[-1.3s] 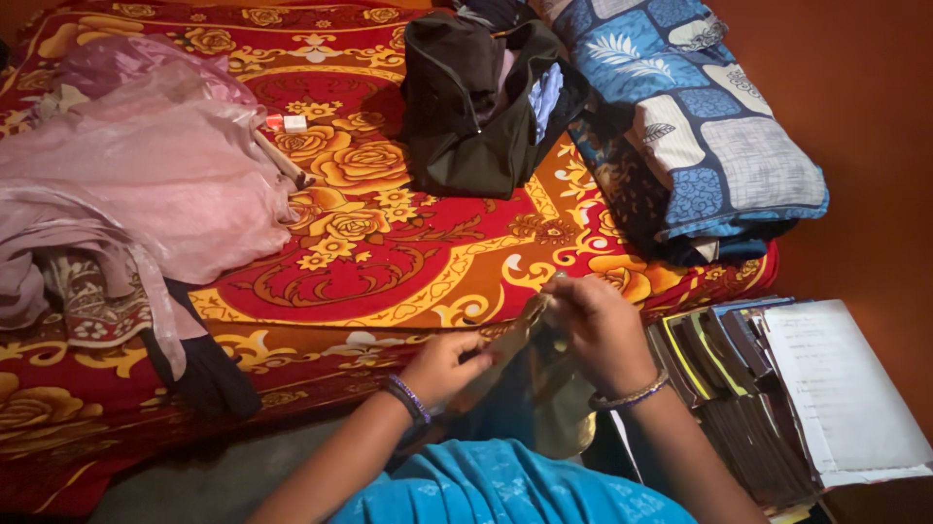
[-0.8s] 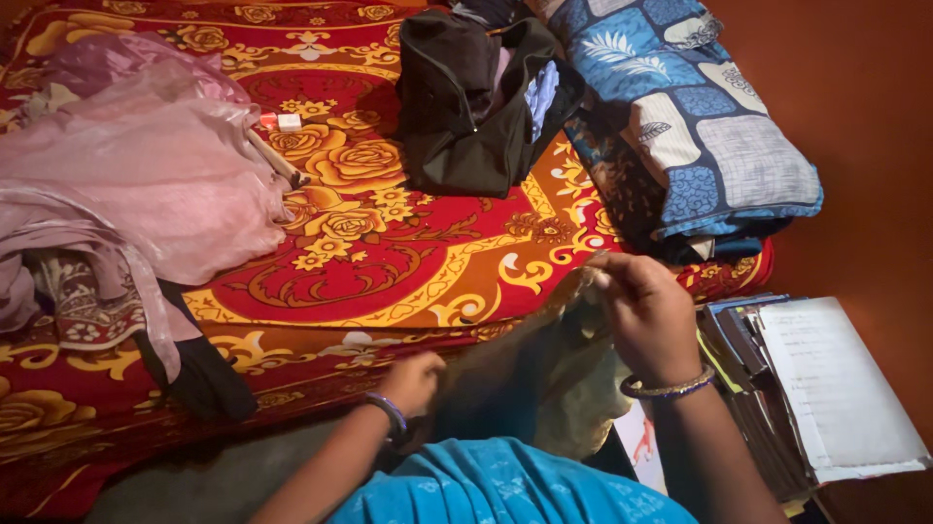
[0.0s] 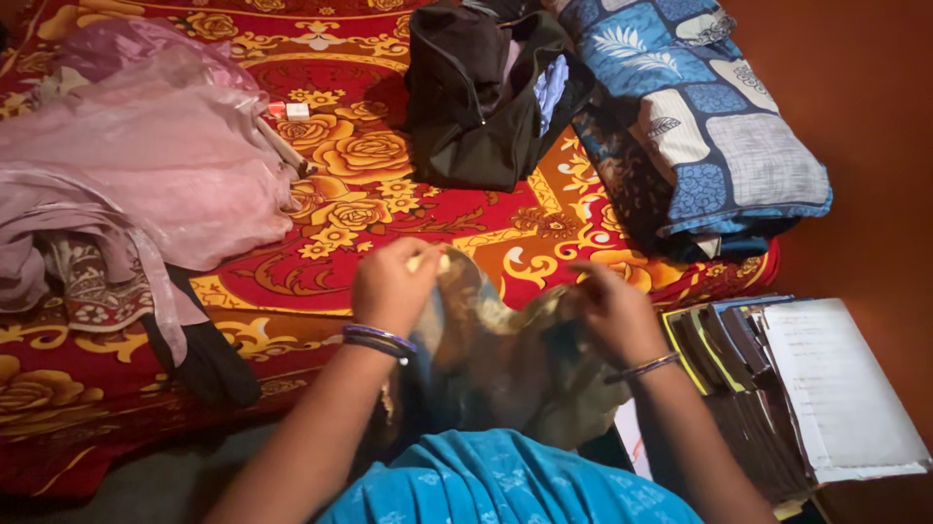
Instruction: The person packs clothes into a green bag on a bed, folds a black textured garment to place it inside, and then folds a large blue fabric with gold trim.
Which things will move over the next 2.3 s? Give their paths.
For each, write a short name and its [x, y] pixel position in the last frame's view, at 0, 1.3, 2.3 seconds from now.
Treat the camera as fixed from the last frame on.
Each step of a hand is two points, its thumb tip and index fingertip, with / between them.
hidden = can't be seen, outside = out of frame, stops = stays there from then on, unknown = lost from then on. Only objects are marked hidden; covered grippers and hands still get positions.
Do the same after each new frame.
sheer blue fabric with gold trim: [503, 364] [543, 354] [543, 362]
left hand: [440, 244]/[428, 252] [446, 395]/[435, 389] [468, 384]/[467, 370]
right hand: [583, 290]/[584, 259] [622, 262]/[625, 242] [608, 275]/[608, 258]

